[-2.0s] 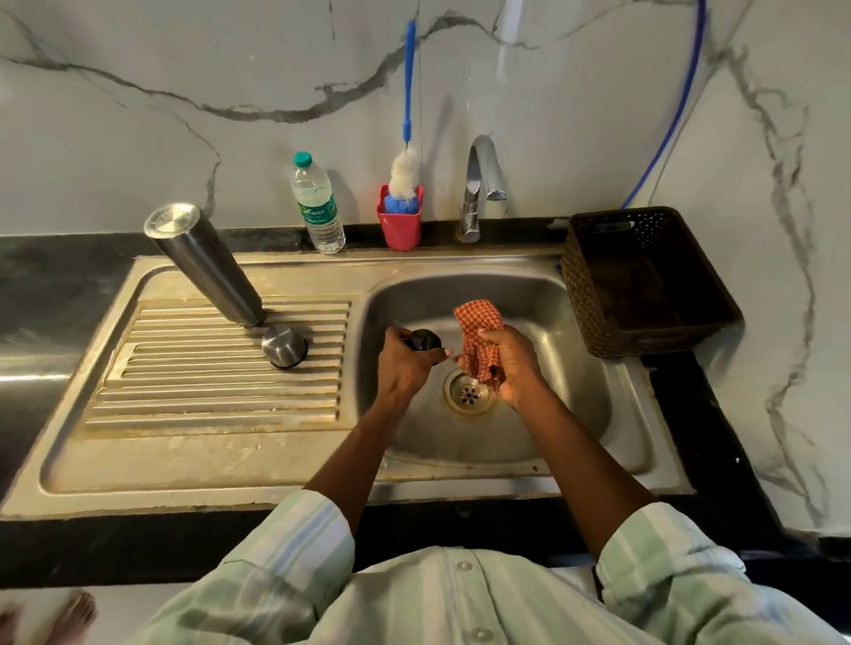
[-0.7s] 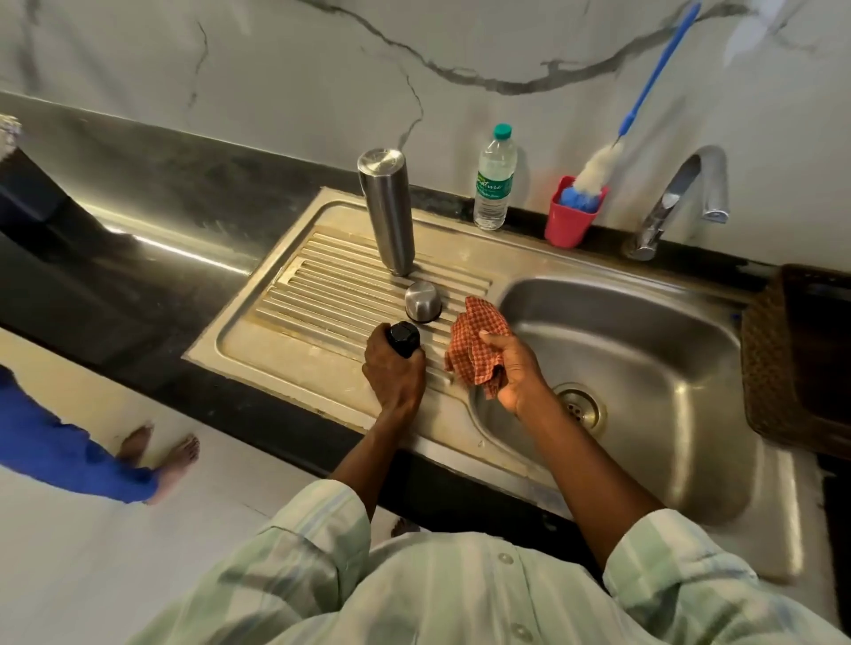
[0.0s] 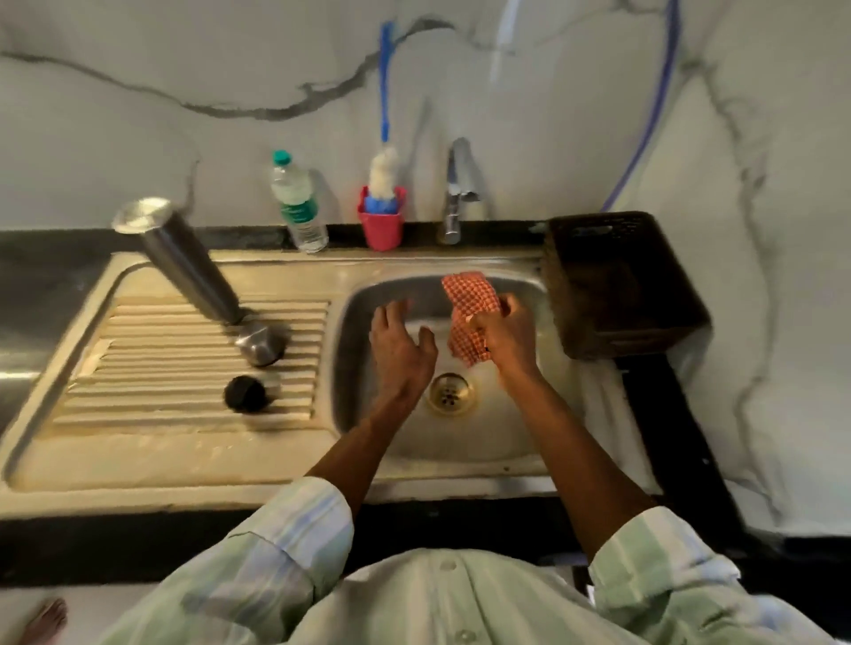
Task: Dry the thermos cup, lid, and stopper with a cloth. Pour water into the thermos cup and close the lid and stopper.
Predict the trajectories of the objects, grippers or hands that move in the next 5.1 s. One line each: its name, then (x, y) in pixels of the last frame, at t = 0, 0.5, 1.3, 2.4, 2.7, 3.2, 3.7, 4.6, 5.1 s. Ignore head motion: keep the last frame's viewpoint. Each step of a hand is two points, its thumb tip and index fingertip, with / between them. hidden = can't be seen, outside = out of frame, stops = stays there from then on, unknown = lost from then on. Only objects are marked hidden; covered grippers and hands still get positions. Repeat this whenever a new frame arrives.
red checkered cloth: (469, 314) (655, 226) (605, 292) stops
steel thermos body: (183, 263) (183, 263) (183, 263) (195, 258) (185, 261) (141, 294) (142, 310) (153, 306) (153, 306)
left hand: (424, 330)/(406, 303) (582, 299)/(573, 276) (416, 312)/(420, 307) (177, 260)/(208, 305) (173, 260)/(200, 297) (131, 319)/(142, 272) (126, 336)/(146, 289) (267, 286)/(252, 273) (329, 217)/(293, 194)
right hand: (474, 314)/(481, 296) (662, 252)/(659, 237) (454, 302)/(445, 291) (210, 244)/(235, 290) (184, 254)/(206, 291) (126, 322)/(142, 270) (131, 340)/(149, 290) (296, 276)/(290, 260) (329, 229)/(324, 217)

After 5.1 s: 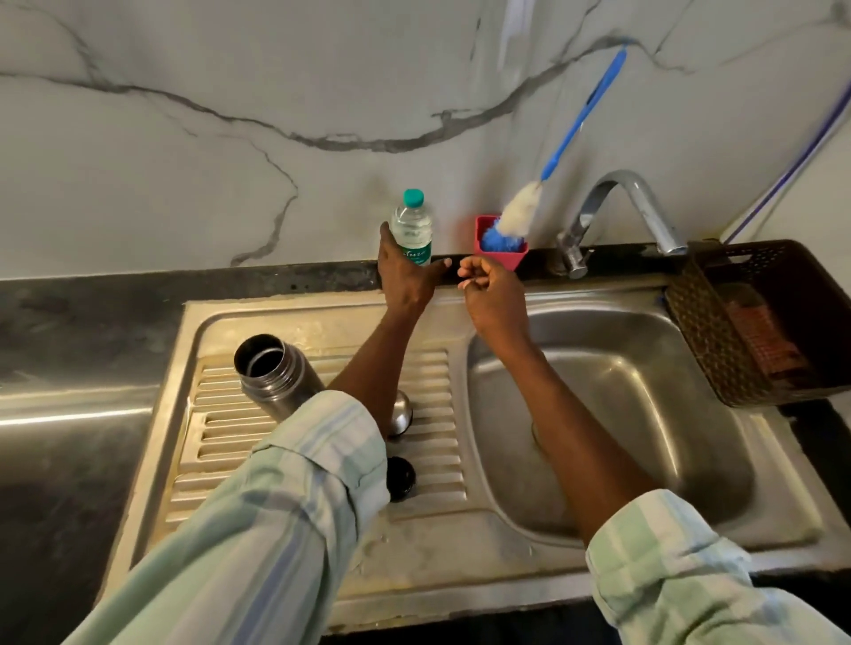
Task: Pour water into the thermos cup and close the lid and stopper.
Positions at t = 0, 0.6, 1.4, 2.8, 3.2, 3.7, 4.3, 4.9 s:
clear plastic water bottle: (412, 239) (426, 330) (350, 506) (186, 384) (154, 371) (142, 352) (137, 346) (135, 342)
green bottle cap: (414, 198) (423, 275) (393, 508) (302, 404) hidden hidden hidden hidden
left hand: (451, 261)/(398, 233) (459, 348)/(429, 303) (383, 530)/(365, 456) (208, 424)/(186, 337) (184, 400)/(177, 320) (169, 376)/(176, 300) (165, 373)/(179, 301) (165, 369)/(178, 294)
right hand: (468, 282)/(460, 267) (478, 253)/(473, 285) (341, 462)/(405, 458) (248, 400)/(289, 335) (242, 399)/(276, 327) (247, 397)/(287, 322) (225, 396)/(267, 330) (231, 391)/(269, 332)

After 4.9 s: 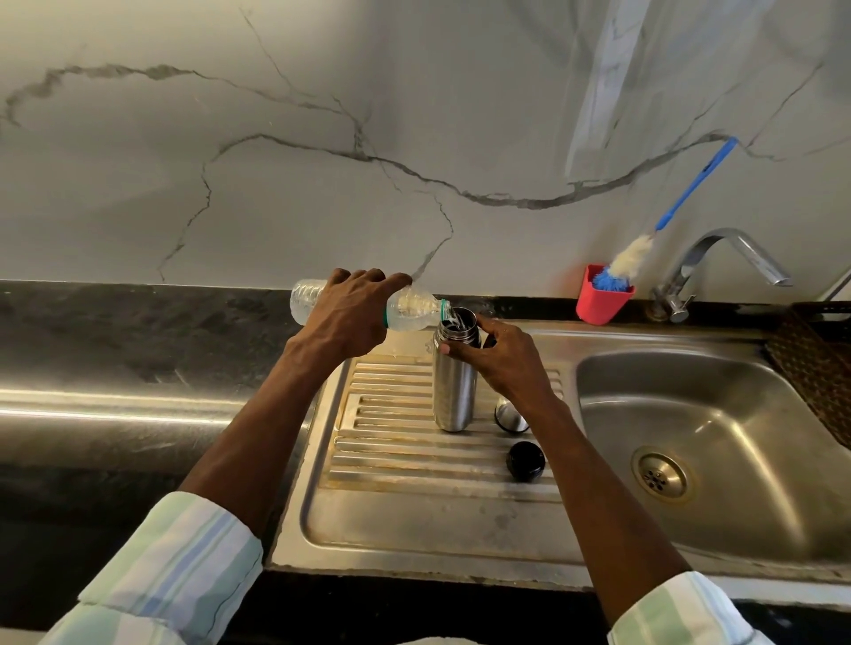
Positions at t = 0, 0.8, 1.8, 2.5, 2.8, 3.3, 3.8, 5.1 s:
clear plastic water bottle: (370, 306) (365, 304) (364, 301) (363, 296) (362, 294) (362, 285) (363, 278) (379, 254)
left hand: (385, 328)/(405, 276) (382, 326)/(399, 274) (385, 323)/(402, 269) (375, 314)/(402, 261) (374, 311)/(403, 260) (374, 305)/(408, 254) (375, 302)/(410, 251) (391, 282)/(433, 244)

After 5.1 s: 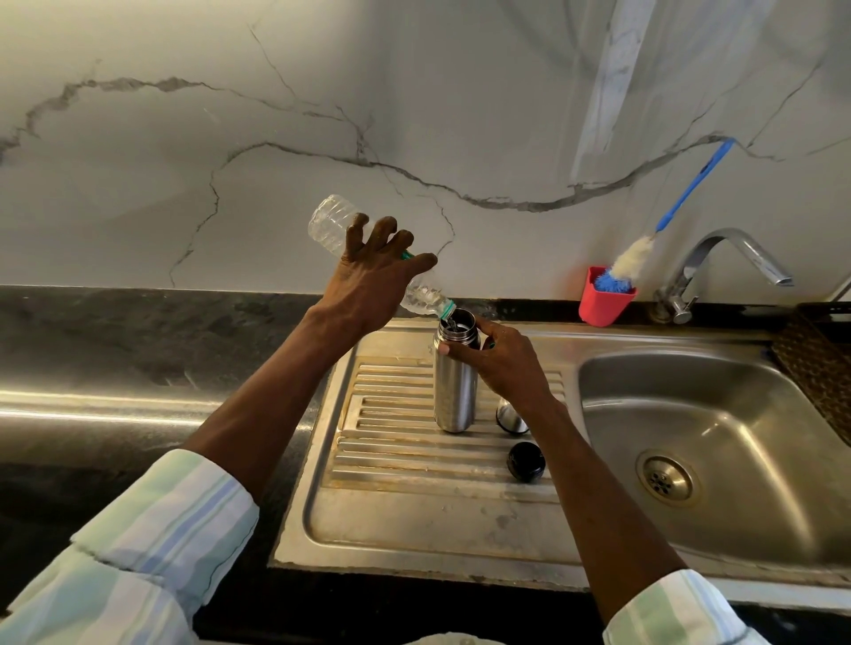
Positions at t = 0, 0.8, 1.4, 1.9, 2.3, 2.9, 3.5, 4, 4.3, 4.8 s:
clear plastic water bottle: (379, 257) (430, 240) (390, 271) (384, 356) (385, 380) (392, 408) (465, 451) (569, 432) (627, 445) (646, 416)
green bottle cap: hidden hidden (509, 339) (458, 307) (404, 309) (403, 342) (485, 378) (610, 358) (686, 359) (705, 331)
left hand: (391, 284)/(432, 246) (424, 278)/(475, 257) (390, 299)/(430, 251) (406, 385)/(391, 333) (403, 402)/(392, 350) (409, 428)/(409, 376) (485, 481)/(489, 428) (587, 452)/(582, 404) (643, 466)/(645, 430) (660, 430)/(659, 400)
right hand: (443, 341)/(460, 312) (445, 340)/(461, 316) (485, 310)/(487, 321) (448, 315)/(433, 289) (399, 318)/(404, 303) (423, 345)/(400, 325) (493, 380)/(479, 358) (597, 361)/(582, 346) (645, 355)/(617, 350) (667, 329)/(639, 322)

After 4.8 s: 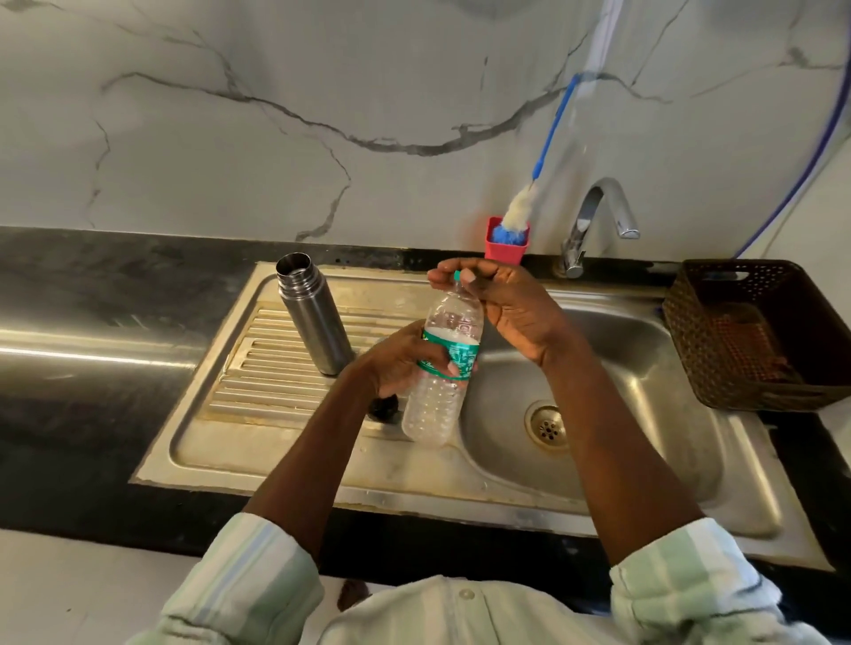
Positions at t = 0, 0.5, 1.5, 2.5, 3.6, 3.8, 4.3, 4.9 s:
black thermos stopper: (383, 408) (383, 408) (383, 408) (383, 408) (328, 234) (296, 237) (298, 262) (300, 265)
clear plastic water bottle: (445, 360) (454, 305) (437, 225) stops
green bottle cap: (459, 277) (476, 238) (438, 178) stops
left hand: (455, 374)/(472, 346) (466, 328)/(458, 284) (449, 234)/(422, 216) (403, 318)/(403, 321) (315, 326)/(276, 275) (322, 316)/(301, 262) (326, 320)/(324, 287) (324, 322)/(326, 289)
right hand: (461, 276)/(444, 269) (455, 243)/(454, 235) (477, 246)/(468, 241) (446, 335)/(432, 331) (295, 247)/(331, 217) (267, 253)/(294, 221) (271, 282)/(288, 246) (271, 279)/(301, 247)

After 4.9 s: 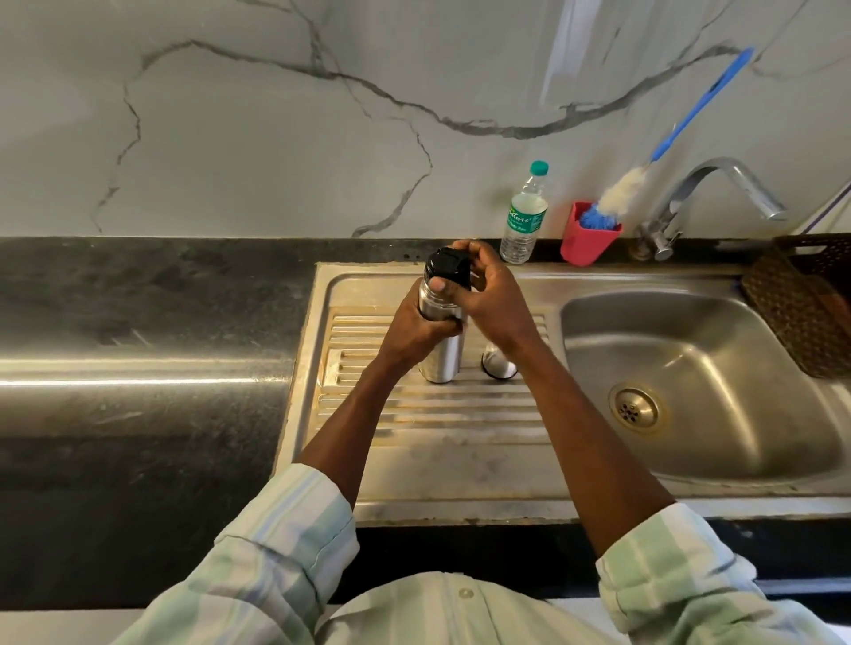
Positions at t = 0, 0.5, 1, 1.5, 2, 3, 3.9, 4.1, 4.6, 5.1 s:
right hand: (431, 285)/(450, 247) (415, 288)/(451, 258) (419, 293)/(459, 261) (431, 290)/(451, 261) (443, 285)/(446, 258) (445, 290)/(437, 255) (436, 294)/(435, 261) (426, 286)/(444, 257) (446, 277)/(458, 260) (489, 363)/(482, 330)

